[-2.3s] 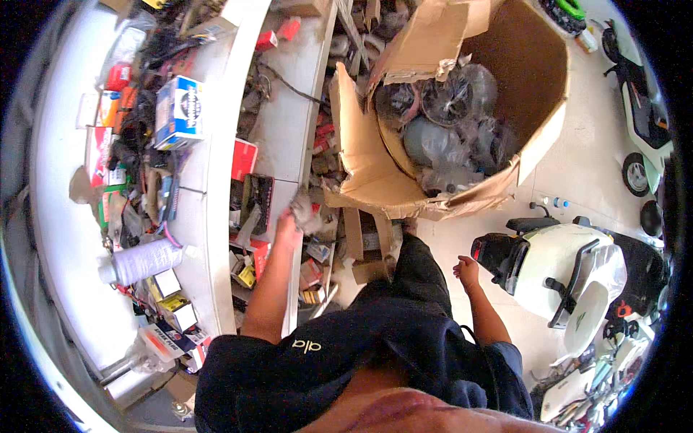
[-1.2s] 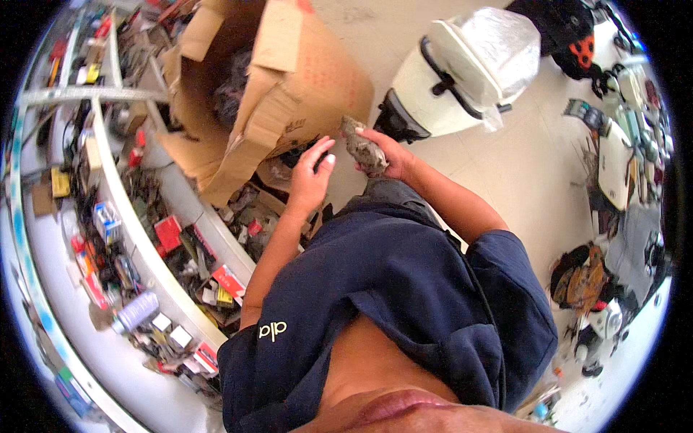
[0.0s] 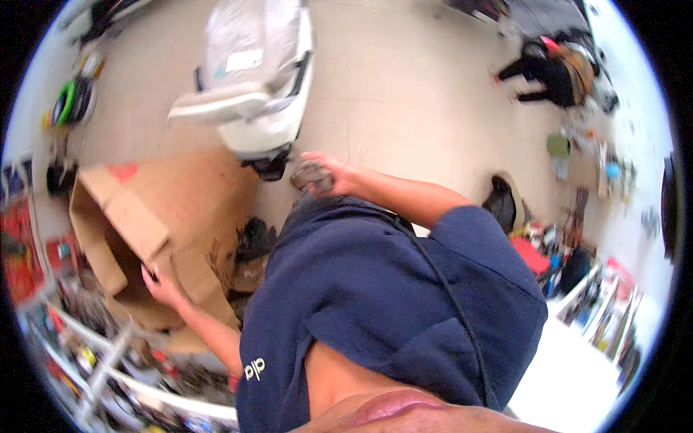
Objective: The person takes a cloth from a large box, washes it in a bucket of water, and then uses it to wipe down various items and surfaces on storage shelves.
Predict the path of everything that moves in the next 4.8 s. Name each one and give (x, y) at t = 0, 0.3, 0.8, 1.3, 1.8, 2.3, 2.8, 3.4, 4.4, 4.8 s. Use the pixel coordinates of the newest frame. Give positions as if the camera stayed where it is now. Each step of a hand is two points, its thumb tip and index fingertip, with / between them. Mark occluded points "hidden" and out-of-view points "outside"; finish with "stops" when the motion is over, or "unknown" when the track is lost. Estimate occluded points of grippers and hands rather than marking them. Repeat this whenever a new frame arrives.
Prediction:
grey cloth rag: (311, 176) (247, 193) (182, 192) (173, 160) (179, 130) (171, 99) (183, 72) (205, 46) (96, 72) (66, 102)
large open cardboard box: (162, 238) (162, 238) (151, 230) (150, 236) (161, 240) (159, 240) (155, 234) (135, 224) (142, 236) (138, 233)
left hand: (156, 266)/(145, 264) (160, 265)/(145, 275) (171, 257)/(169, 261) (170, 255)/(172, 263) (170, 249)/(174, 260) (172, 251)/(179, 260) (166, 262)/(174, 270) (109, 183)/(114, 191) (111, 179)/(111, 185) (112, 177)/(112, 182)
right hand: (306, 153)/(300, 168) (234, 178)/(235, 191) (169, 180)/(173, 193) (164, 148)/(167, 160) (171, 116)/(172, 129) (165, 89)/(170, 97) (179, 66)/(184, 72) (198, 41)/(202, 47) (92, 70)/(94, 77) (62, 103)/(65, 110)

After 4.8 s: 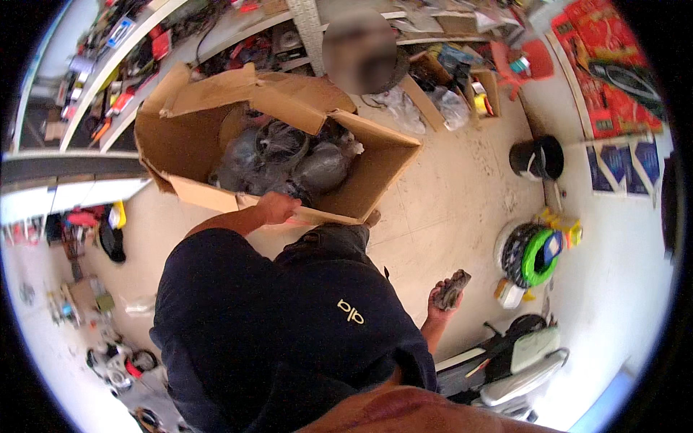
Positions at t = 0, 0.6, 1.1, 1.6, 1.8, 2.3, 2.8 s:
grey cloth rag: (452, 290) (477, 276) (511, 232) (539, 184) (557, 172) (577, 167) (592, 163)
large open cardboard box: (276, 146) (273, 150) (323, 115) stops
left hand: (292, 215)/(292, 208) (295, 222)/(293, 216) (477, 206)/(482, 191) (537, 188)/(535, 173) (557, 167)/(550, 159) (580, 158)/(573, 154) (597, 156)/(593, 156)
right hand: (462, 291)/(457, 277) (486, 272)/(481, 267) (520, 228)/(511, 222) (551, 181)/(538, 178) (570, 175)/(561, 169) (584, 176)/(580, 171) (593, 167)/(589, 162)

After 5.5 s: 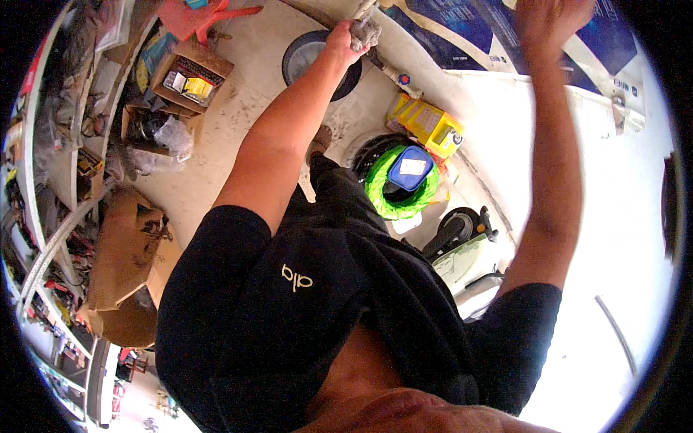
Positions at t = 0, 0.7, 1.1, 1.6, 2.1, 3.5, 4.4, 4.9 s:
grey cloth rag: (365, 34) (368, 38) hidden hidden hidden (335, 81) (329, 61) (334, 58)
left hand: (349, 18)/(362, 20) (369, 36)/(367, 39) (369, 39)/(369, 32) (347, 45)/(352, 43) (348, 50)/(352, 52) (336, 60)/(335, 65) (344, 45)/(356, 43) (342, 51)/(349, 53)

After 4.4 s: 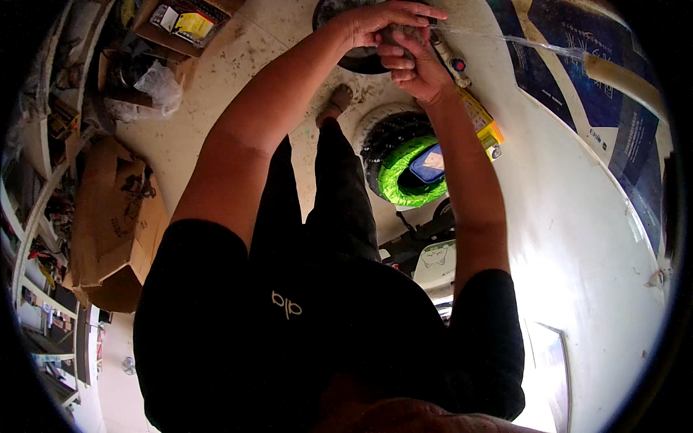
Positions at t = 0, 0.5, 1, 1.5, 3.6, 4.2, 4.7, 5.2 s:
grey cloth rag: (401, 38) (405, 33) (409, 28) (412, 25) (337, 49) (369, 48) (386, 47) (400, 47)
left hand: (431, 25)/(445, 24) (407, 18)/(416, 23) (430, 14)/(427, 9) (395, 4)/(391, 4) (345, 31)/(336, 33) (368, 31)/(350, 26) (369, 25)/(358, 11) (397, 45)/(393, 42)
right hand: (400, 34)/(398, 43) (387, 45)/(393, 45) (408, 42)/(419, 27) (441, 21)/(429, 20) unknown

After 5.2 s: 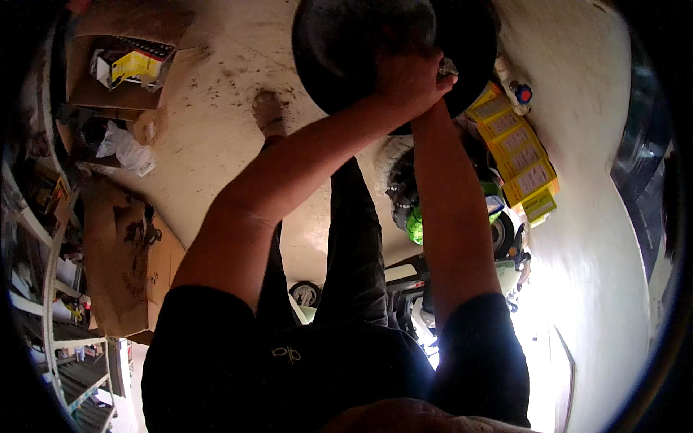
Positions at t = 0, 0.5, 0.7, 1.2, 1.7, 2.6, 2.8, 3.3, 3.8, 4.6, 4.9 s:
grey cloth rag: (446, 69) (408, 46) (403, 34) (404, 51) (405, 71) (394, 49) (390, 46) (414, 68) (365, 27) (358, 38) (357, 41)
left hand: (444, 70)/(435, 61) (389, 15)/(382, 12) (388, 19)/(381, 14) (429, 63)/(419, 50) (411, 33)/(398, 19) (406, 52)/(396, 43) (379, 47)/(374, 31) (365, 26)/(358, 10) (368, 49)/(363, 35) (354, 16)/outside (388, 40)/(370, 16)
right hand: (416, 38)/(407, 31) (434, 40)/(422, 30) (421, 39)/(410, 29) (395, 61)/(403, 49) (422, 45)/(409, 38) (401, 68)/(400, 50) (409, 68)/(408, 52) (464, 103)/(462, 85) (377, 117)/(407, 94) (297, 157)/(301, 143) (299, 154)/(304, 139)

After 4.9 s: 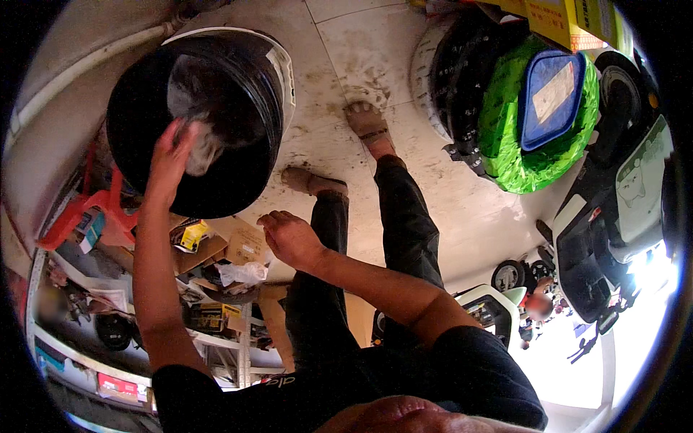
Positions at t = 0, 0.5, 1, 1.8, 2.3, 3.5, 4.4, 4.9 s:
grey cloth rag: (200, 146) (191, 157) (182, 171) (180, 189) (206, 151) (202, 161) (204, 189) (195, 163)
left hand: (198, 125)/(193, 116) (212, 98)/(200, 85) (164, 180)/(163, 162) (166, 208)/(164, 189) (205, 152)/(202, 148) (195, 155)/(212, 150) (185, 156)/(191, 165) (173, 148)/(179, 131)
right hand: (270, 235)/(266, 221) (269, 239)/(264, 227) (269, 229)/(265, 219) (227, 192)/(224, 163) (213, 153)/(200, 158) (210, 149)/(192, 166) (195, 205)/(196, 185) (187, 189)/(199, 151)

